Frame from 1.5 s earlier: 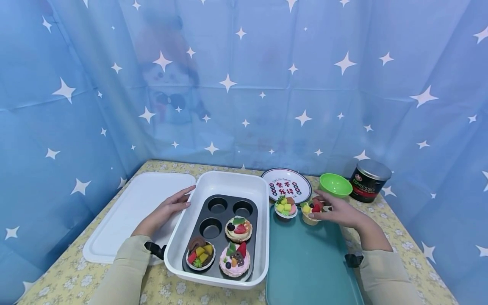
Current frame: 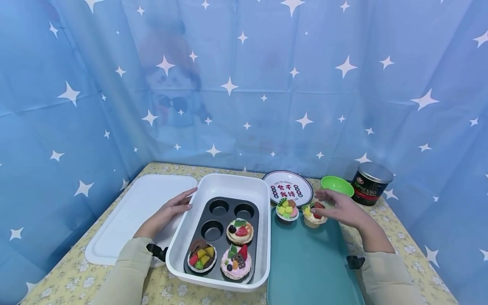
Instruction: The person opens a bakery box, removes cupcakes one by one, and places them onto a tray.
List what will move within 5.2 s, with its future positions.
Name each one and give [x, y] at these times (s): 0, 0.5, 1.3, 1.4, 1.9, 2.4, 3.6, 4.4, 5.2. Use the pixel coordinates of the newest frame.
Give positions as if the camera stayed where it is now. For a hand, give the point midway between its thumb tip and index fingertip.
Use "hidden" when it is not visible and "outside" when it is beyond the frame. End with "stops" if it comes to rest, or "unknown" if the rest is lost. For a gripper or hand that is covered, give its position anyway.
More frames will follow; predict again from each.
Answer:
right hand: [320, 201] [311, 197] [254, 216] [249, 219] [230, 228] [219, 240] [204, 255] stops

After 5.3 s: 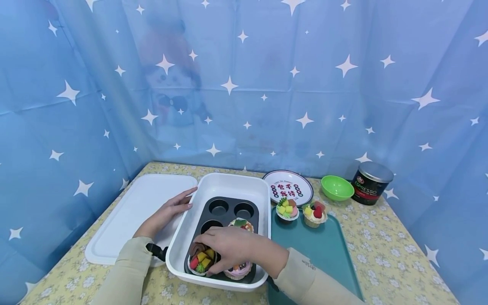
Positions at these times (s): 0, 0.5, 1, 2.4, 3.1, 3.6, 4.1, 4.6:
chocolate fruit cupcake: [201, 259] [201, 260] [201, 260] [206, 247] [226, 236] [239, 230] [254, 224] [279, 216]
right hand: [205, 258] [204, 259] [204, 259] [210, 246] [229, 237] [243, 230] [259, 223] [283, 216]

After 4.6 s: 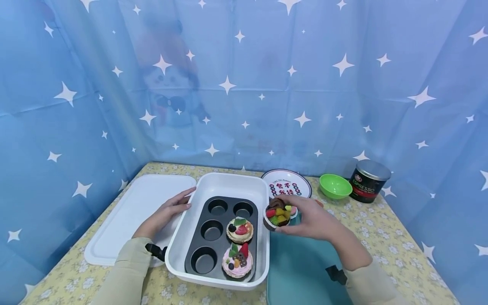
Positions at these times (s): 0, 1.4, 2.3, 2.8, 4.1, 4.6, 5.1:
chocolate fruit cupcake: [278, 215] [289, 221] [288, 228] stops
right hand: [281, 215] [292, 221] [291, 229] [290, 230] [291, 228] [293, 226] [291, 224]

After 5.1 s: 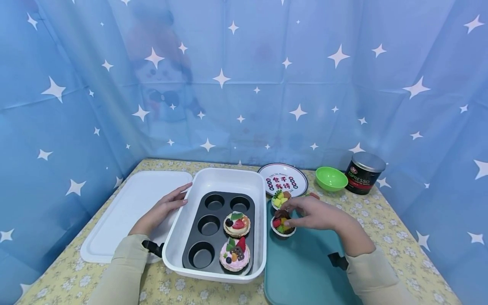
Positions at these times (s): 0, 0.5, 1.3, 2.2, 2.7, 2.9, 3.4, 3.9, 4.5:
right hand: [288, 218] [282, 219] [250, 246] [241, 255] stops

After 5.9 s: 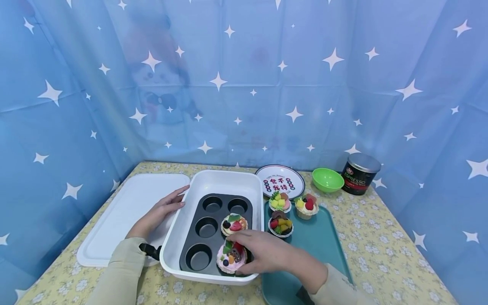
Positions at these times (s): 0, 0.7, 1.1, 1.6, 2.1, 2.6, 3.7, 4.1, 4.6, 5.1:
pink frosted cupcake: [231, 258] [230, 258] [230, 258] [229, 258] [230, 256] [234, 250] [264, 224] [284, 216] [302, 213] [308, 212]
right hand: [237, 256] [235, 257] [234, 257] [233, 257] [235, 255] [240, 248] [272, 225] [293, 216] [309, 214] [316, 213]

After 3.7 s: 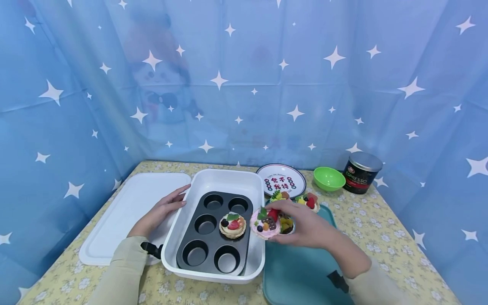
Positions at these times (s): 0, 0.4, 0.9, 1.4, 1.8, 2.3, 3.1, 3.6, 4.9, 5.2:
pink frosted cupcake: [265, 224] [285, 215] [303, 212] [309, 211] [311, 218] [311, 226] stops
right hand: [273, 225] [294, 215] [310, 213] [317, 212] [320, 218] [318, 224] [318, 226] [317, 226] [320, 221] [322, 219]

